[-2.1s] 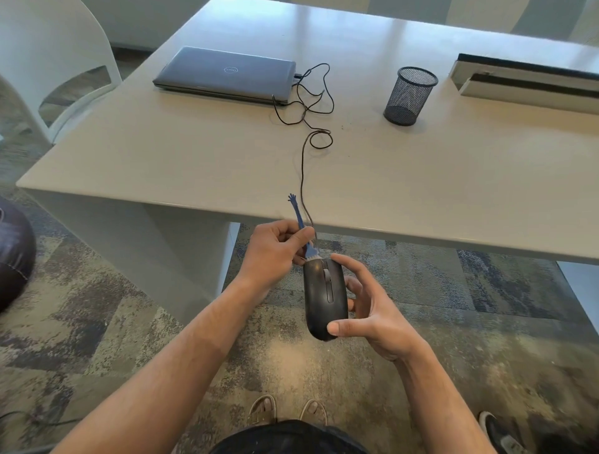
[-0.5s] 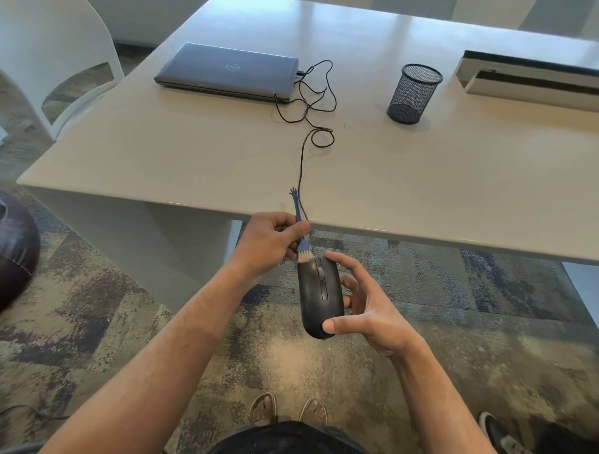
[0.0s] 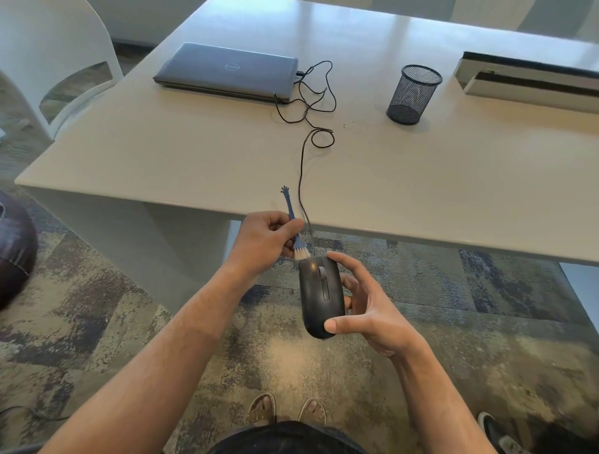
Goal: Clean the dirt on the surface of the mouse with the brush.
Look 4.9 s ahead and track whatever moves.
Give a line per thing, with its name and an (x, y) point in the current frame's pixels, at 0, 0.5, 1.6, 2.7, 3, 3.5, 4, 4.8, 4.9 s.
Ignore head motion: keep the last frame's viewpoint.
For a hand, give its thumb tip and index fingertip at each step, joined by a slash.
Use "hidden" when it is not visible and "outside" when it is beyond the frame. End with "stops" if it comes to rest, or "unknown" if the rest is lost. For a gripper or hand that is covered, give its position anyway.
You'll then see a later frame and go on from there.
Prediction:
black wired computer mouse: (321, 297) (321, 294) (319, 291) (324, 287) (328, 287) (324, 288) (329, 283) (344, 261) (347, 258)
small blue brush with white bristles: (294, 223) (290, 220) (292, 216) (286, 217) (291, 229) (295, 221) (289, 219) (293, 245) (295, 249)
left hand: (299, 221)/(299, 232) (298, 220)/(297, 232) (298, 215)/(297, 226) (294, 217)/(294, 228) (298, 229)/(296, 239) (302, 223)/(301, 233) (299, 218)/(298, 227) (311, 247)/(310, 245) (315, 250)/(314, 249)
right hand: (325, 323)/(327, 257) (323, 320)/(327, 254) (321, 318)/(324, 252) (326, 316)/(331, 248) (329, 317)/(335, 249) (327, 316)/(331, 249) (331, 311)/(334, 246) (346, 287)/(351, 230) (349, 283)/(355, 226)

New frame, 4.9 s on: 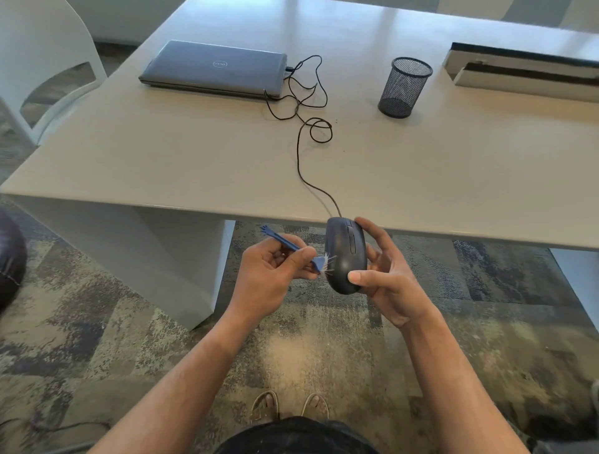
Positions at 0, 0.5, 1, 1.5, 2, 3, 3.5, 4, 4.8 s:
black wired computer mouse: (345, 255) (347, 242) (326, 249) (313, 267) (309, 271) (298, 275) (292, 271) (305, 277) (306, 275)
small blue brush with white bristles: (294, 248) (300, 263) (310, 263) (312, 262) (303, 255) (323, 211) (321, 208) (335, 201) (342, 225)
left hand: (314, 249)/(312, 247) (313, 262)/(314, 260) (316, 260)/(321, 262) (319, 261)/(319, 266) (319, 266)/(324, 264) (300, 277)/(297, 244) (295, 274)/(294, 241) (308, 277)/(307, 243) (310, 273)/(307, 243)
right hand: (348, 280)/(352, 222) (347, 267)/(357, 212) (325, 280)/(336, 218) (329, 305)/(332, 234) (313, 281)/(315, 260) (316, 215)/(314, 221) (316, 211)/(312, 217) (326, 207)/(325, 213) (334, 229)/(335, 236)

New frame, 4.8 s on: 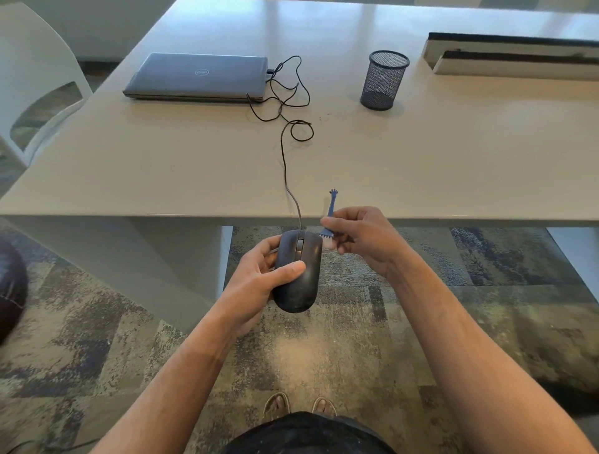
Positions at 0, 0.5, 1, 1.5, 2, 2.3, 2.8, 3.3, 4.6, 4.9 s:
black wired computer mouse: (298, 270) (295, 267) (299, 272) (297, 265) (293, 251) (288, 246) (284, 242) (290, 237) (288, 232) (289, 230)
small blue brush with white bristles: (330, 218) (329, 217) (319, 209) (324, 208) (343, 218) (347, 229) (338, 229) (355, 212) (339, 256) (339, 261)
left hand: (301, 267)/(297, 238) (298, 263)/(296, 236) (303, 269)/(298, 239) (300, 262)/(295, 235) (294, 242)/(287, 225) (289, 234)/(289, 223) (280, 221)/(291, 225) (286, 216)/(294, 217) (284, 212)/(287, 211) (287, 210)/(281, 210)
right hand: (323, 223)/(324, 230) (320, 222)/(323, 227) (313, 214)/(312, 220) (316, 213)/(321, 219) (333, 216)/(335, 220) (333, 225)/(337, 229) (320, 225)/(319, 234) (340, 205)/(335, 215) (322, 251)/(322, 256) (323, 256)/(325, 260)

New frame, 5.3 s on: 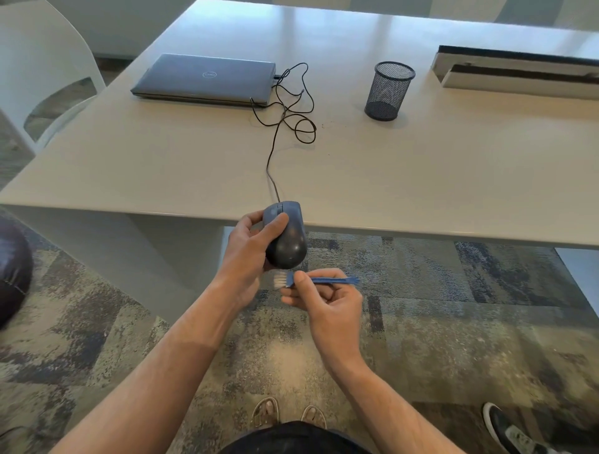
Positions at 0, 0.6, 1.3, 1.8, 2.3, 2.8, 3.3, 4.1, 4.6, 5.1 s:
black wired computer mouse: (285, 235) (287, 246) (278, 242) (285, 247) (276, 240) (282, 245) (276, 238) (277, 250) (272, 246) (276, 250)
small blue brush with white bristles: (315, 280) (352, 220) (321, 271) (350, 220) (319, 270) (360, 219) (334, 249) (338, 231) (313, 278) (350, 219)
left hand: (286, 218)/(274, 212) (287, 228)/(288, 218) (276, 223)/(278, 215) (284, 229)/(285, 219) (275, 221)/(278, 213) (281, 227)/(285, 218) (272, 218)/(279, 214) (276, 231)/(278, 221) (270, 227)/(269, 217) (275, 232)/(275, 221)
right hand: (299, 276)/(300, 280) (344, 212)/(331, 224) (311, 264)/(305, 274) (339, 213)/(326, 224) (305, 266)/(297, 276) (348, 210)/(334, 221) (321, 251)/(309, 247) (325, 228)/(312, 240) (300, 275)/(293, 286) (335, 213)/(321, 223)

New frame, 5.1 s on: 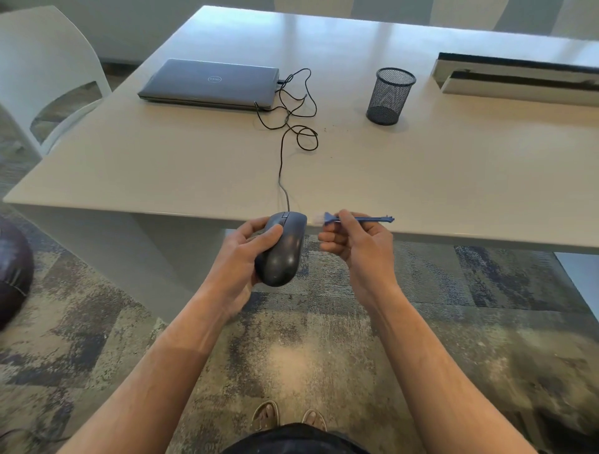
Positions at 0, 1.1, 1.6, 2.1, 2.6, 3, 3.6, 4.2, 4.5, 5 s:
black wired computer mouse: (281, 249) (274, 246) (277, 248) (269, 245) (272, 245) (277, 249) (273, 249) (276, 244) stops
small blue brush with white bristles: (353, 219) (329, 271) (338, 231) (319, 271) (329, 269) (344, 219) (322, 261) (299, 288) (351, 246) (332, 253)
left hand: (280, 231)/(279, 221) (274, 228)/(272, 222) (274, 229)/(278, 224) (267, 224)/(271, 220) (270, 226)/(272, 221) stops
right hand: (338, 213)/(325, 224) (317, 266)/(303, 277) (326, 224)/(313, 237) (306, 266)/(295, 274) (318, 259)/(309, 268) (333, 215)/(321, 221) (314, 256)/(300, 265) (291, 283)/(285, 291) (340, 241)/(328, 248) (318, 255)/(311, 246)

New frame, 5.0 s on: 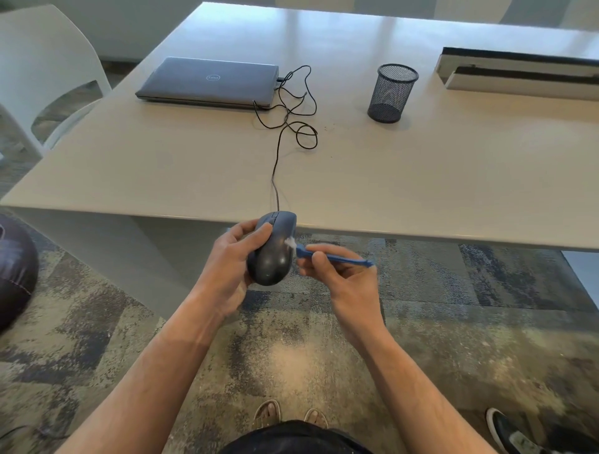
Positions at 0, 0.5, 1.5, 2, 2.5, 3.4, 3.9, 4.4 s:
black wired computer mouse: (272, 248) (275, 252) (270, 251) (273, 250) (283, 257) (290, 269) stops
small blue brush with white bristles: (330, 257) (348, 256) (321, 279) (289, 300) (319, 256) (308, 253) (302, 257) (288, 255)
left hand: (270, 229)/(272, 225) (272, 232)/(273, 226) (267, 229)/(263, 226) (269, 229)/(262, 225) (284, 239)/(273, 228) (302, 259)/(301, 241) (285, 267)/(284, 265) (269, 267)/(277, 263)
right hand: (315, 259)/(308, 250) (338, 251)/(327, 252) (309, 273)/(299, 282) (281, 295)/(275, 303) (315, 248)/(304, 258) (299, 249)/(291, 255) (291, 270)/(289, 259) (292, 273)/(293, 241)

